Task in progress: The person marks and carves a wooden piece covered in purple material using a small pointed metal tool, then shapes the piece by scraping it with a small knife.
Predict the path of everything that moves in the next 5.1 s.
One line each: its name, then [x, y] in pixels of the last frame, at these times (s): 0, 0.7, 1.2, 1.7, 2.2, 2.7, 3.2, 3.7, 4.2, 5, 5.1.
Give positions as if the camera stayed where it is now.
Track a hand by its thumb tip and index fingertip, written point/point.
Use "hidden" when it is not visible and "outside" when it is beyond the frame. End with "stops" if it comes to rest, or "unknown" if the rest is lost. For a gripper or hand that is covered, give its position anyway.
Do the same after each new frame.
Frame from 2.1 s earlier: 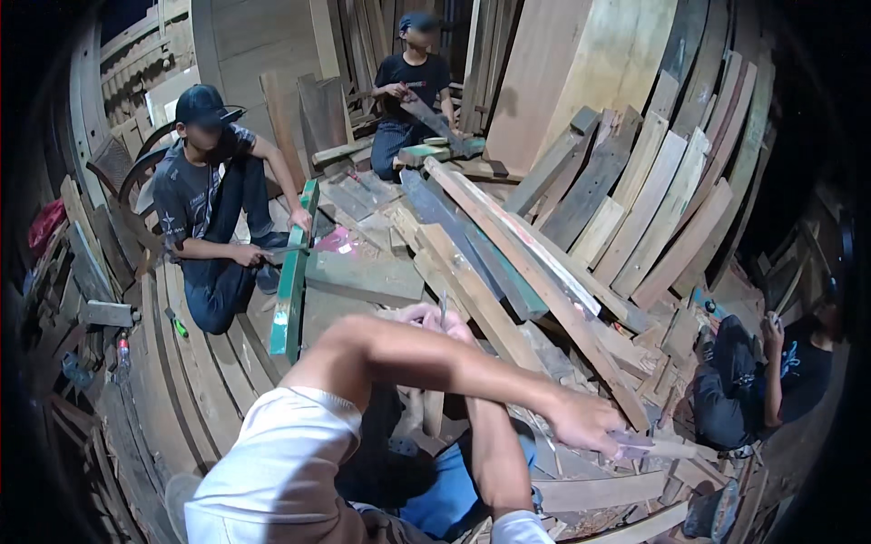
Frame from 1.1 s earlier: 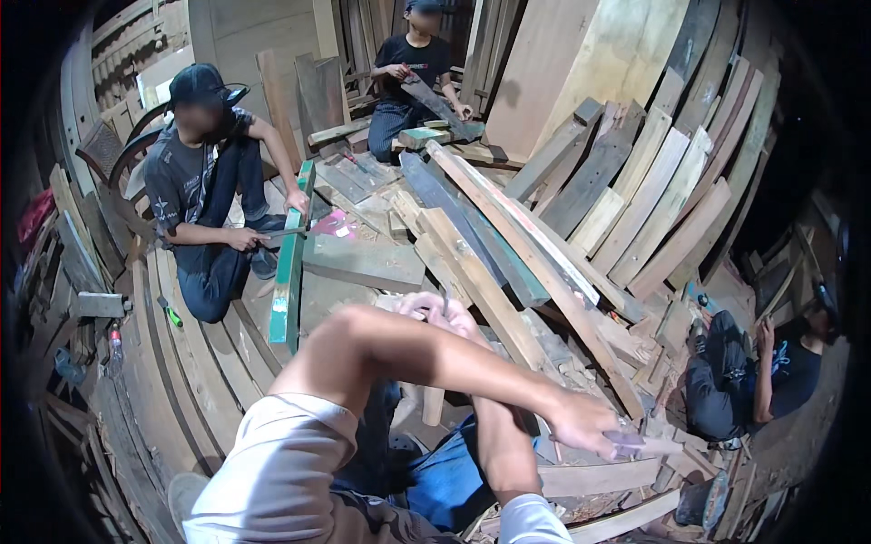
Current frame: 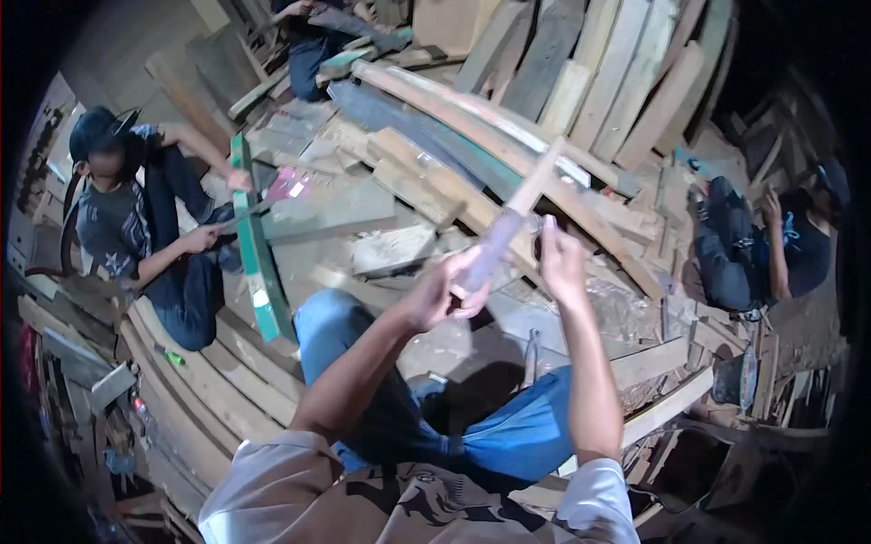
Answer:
wooden stick wrapped in purple sandpaper: [512, 218] [488, 254] [478, 252] [470, 257] [463, 251] [457, 247] [457, 251] [457, 251] [460, 250] [422, 233] [422, 228]
metal carving chisel with wooden handle: [555, 252] [515, 339] [517, 331] [501, 343] [494, 347] [500, 337] [488, 352] [494, 346] [500, 345] [491, 322] [490, 321]
left hand: [474, 237]/[510, 256] [440, 265]/[492, 286] [437, 275]/[477, 290] [430, 277]/[471, 288] [428, 273]/[470, 283] [420, 271]/[467, 281] [414, 273]/[462, 282] [420, 276]/[465, 284] [422, 273]/[464, 283] [422, 265]/[451, 264] [436, 267]/[454, 258]
right hand: [545, 217]/[535, 250] [470, 313]/[482, 318] [470, 305]/[485, 308] [449, 321]/[470, 323] [443, 327]/[464, 331] [451, 319]/[467, 322] [437, 334]/[456, 336] [441, 330]/[459, 331] [441, 329]/[461, 331] [446, 311]/[463, 280] [452, 307]/[466, 274]

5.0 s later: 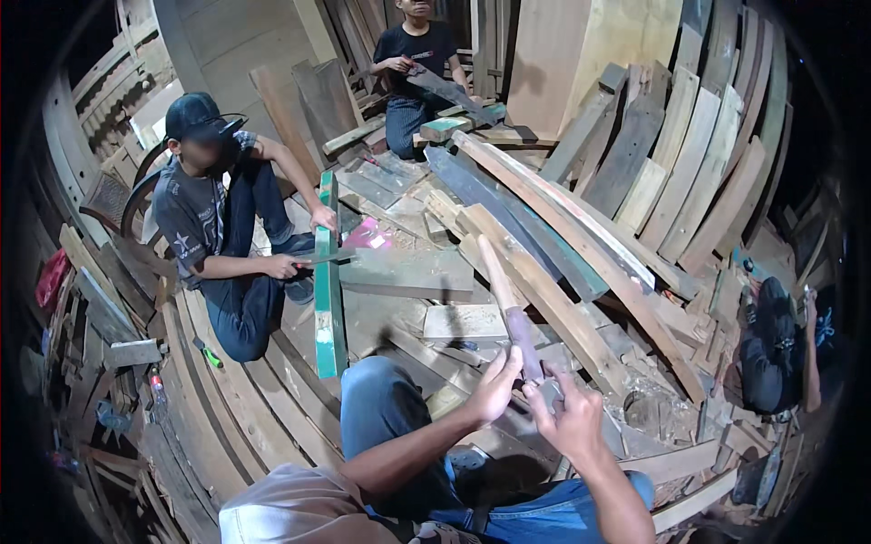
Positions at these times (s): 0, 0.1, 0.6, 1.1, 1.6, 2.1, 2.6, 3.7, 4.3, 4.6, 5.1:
wooden stick wrapped in purple sandpaper: [514, 313] [515, 309] [515, 334] [509, 346] [530, 466] [537, 407] [534, 402] [529, 393] stops
metal carving chisel with wooden handle: [565, 404] [564, 402] [600, 402] [600, 399] [631, 406] [614, 398] [612, 410] [607, 408] [602, 424] [606, 414] [610, 414]
left hand: [510, 342]/[533, 346] [523, 347]/[537, 341] [512, 336]/[539, 338] [527, 353]/[542, 338] [540, 394]/[572, 406] [558, 395]/[559, 402] [557, 393]/[553, 399] [550, 389]/[557, 359] [553, 403]/[556, 355] [550, 400]/[551, 355] [543, 397]/[549, 353]
right hand: [527, 388]/[548, 362] [532, 385]/[550, 357] [570, 392]/[578, 370] [572, 387]/[585, 357] [595, 403]/[595, 381] [581, 395]/[597, 360] [579, 384]/[589, 399] [571, 382]/[579, 387] [563, 393]/[571, 396] [567, 382]/[577, 391] [569, 377]/[578, 388]

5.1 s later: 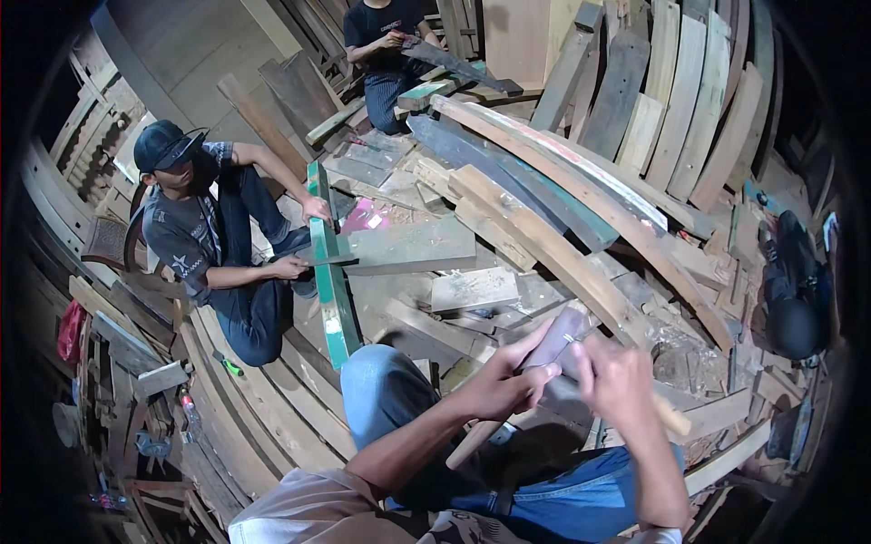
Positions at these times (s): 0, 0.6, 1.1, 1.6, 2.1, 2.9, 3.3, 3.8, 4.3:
metal carving chisel with wooden handle: [626, 384] [630, 386] [622, 391] [622, 389] [616, 395] [620, 391] [603, 398] [602, 405] [609, 394]
left hand: [549, 370]/[553, 318] [554, 370]/[557, 318] [550, 360]/[551, 317] [544, 353]/[546, 314] [543, 364]/[545, 318] [543, 385]/[546, 327] [539, 393]/[550, 321] stops
right hand: [576, 344]/[589, 355] [569, 353]/[582, 360] [569, 356]/[581, 365] [571, 357]/[582, 358] [570, 360]/[582, 364] [570, 356]/[585, 364] [562, 370]/[574, 376] [555, 375]/[569, 372] [556, 370]/[570, 368]

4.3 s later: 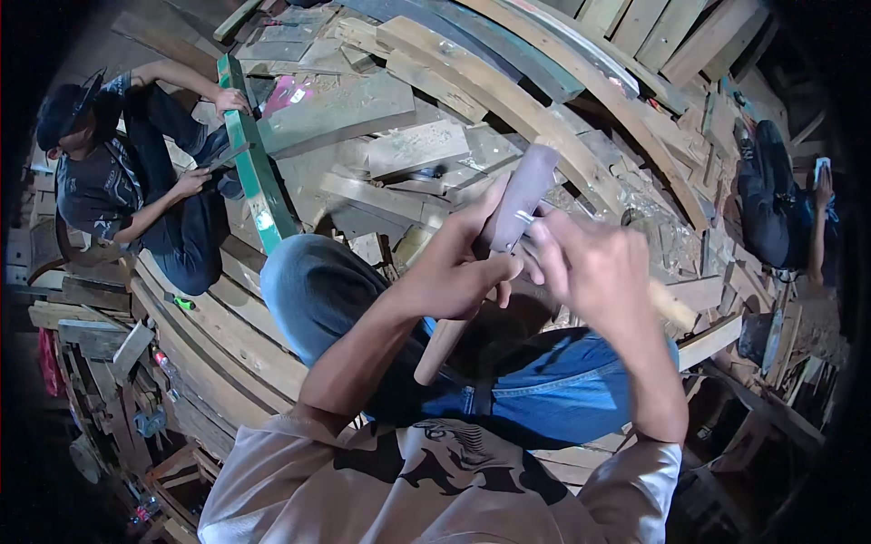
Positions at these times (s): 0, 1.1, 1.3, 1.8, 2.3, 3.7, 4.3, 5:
wooden stick wrapped in purple sandpaper: [495, 245] [501, 239] [498, 228] [475, 221] [500, 191] [537, 206] [578, 203] [544, 194]
metal carving chisel with wooden handle: [606, 269] [573, 279] [571, 268] [569, 268] [581, 248] [615, 230] [693, 276] hidden
left hand: [512, 261]/[526, 170] [513, 272]/[519, 163] [514, 264]/[515, 157] [506, 234]/[508, 181] [529, 202]/[521, 145] [563, 205]/[563, 184] [615, 205]/[602, 210] [581, 203]/[567, 204]
right hand: [534, 235]/[552, 233] [533, 239]/[540, 249] [527, 235]/[527, 238] [545, 273]/[562, 265] [553, 251]/[574, 227] [604, 242]/[617, 220] [676, 278]/[692, 254] [614, 430]/[627, 434]

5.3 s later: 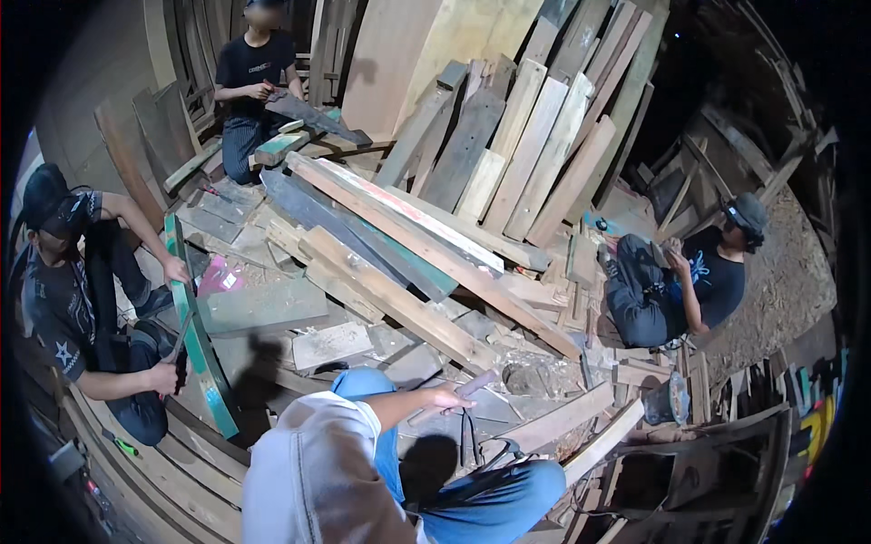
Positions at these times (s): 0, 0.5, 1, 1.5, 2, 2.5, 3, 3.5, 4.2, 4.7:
wooden stick wrapped in purple sandpaper: [456, 394] [446, 393] [452, 395] [440, 398] [428, 396] [422, 392] [465, 382] [439, 386] stops
metal carving chisel with wooden handle: hidden hidden hidden outside [492, 541] [492, 533] [510, 518] [498, 404] [483, 396] [490, 396]
left hand: [477, 401]/[460, 401] [472, 402]/[450, 405] [471, 402]/[448, 406] [466, 405]/[442, 407] [449, 406]/[433, 407] [442, 398]/[426, 402] [485, 385]/[482, 382] [458, 395]/[456, 382] [441, 417]/[438, 397] [435, 423]/[423, 381]

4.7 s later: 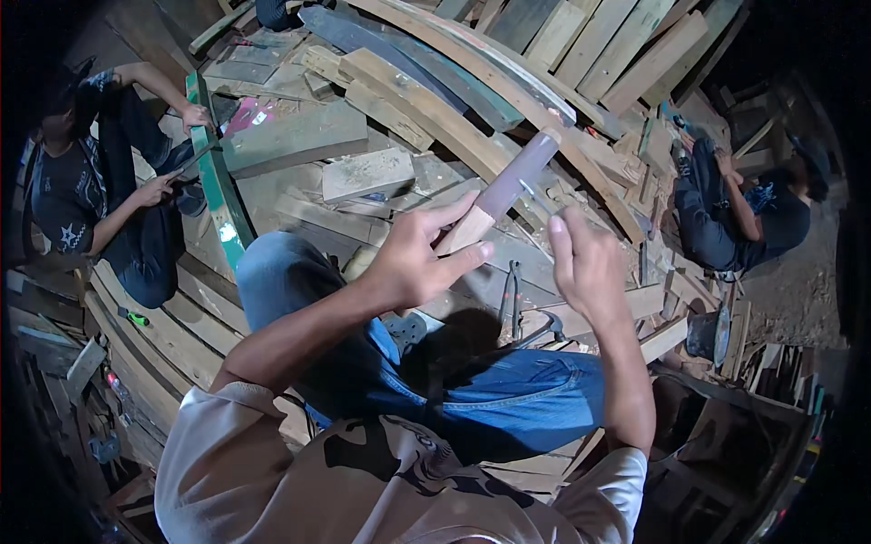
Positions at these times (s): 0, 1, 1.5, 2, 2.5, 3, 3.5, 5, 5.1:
wooden stick wrapped in purple sandpaper: [493, 201] [477, 210] [474, 211] [472, 209] [476, 214] [474, 202] [481, 213] [476, 221] [475, 223]
metal carving chisel with wooden handle: [563, 228] [538, 252] [525, 255] [542, 250] [544, 232] [544, 234] [549, 242] [529, 265] [528, 267]
left hand: [485, 251]/[475, 192] [453, 257]/[456, 201] [448, 255]/[452, 200] [448, 258]/[456, 200] [449, 264]/[456, 203] [453, 244]/[458, 202] [460, 255]/[456, 227] [462, 258]/[446, 254] [461, 258]/[445, 255]
right hand: [538, 230]/[549, 235] [527, 235]/[545, 240] [512, 242]/[529, 246] [515, 233]/[532, 241] [516, 228]/[533, 234] [521, 226]/[539, 236] [520, 235]/[538, 241] [518, 242]/[535, 247] [509, 250]/[526, 254]

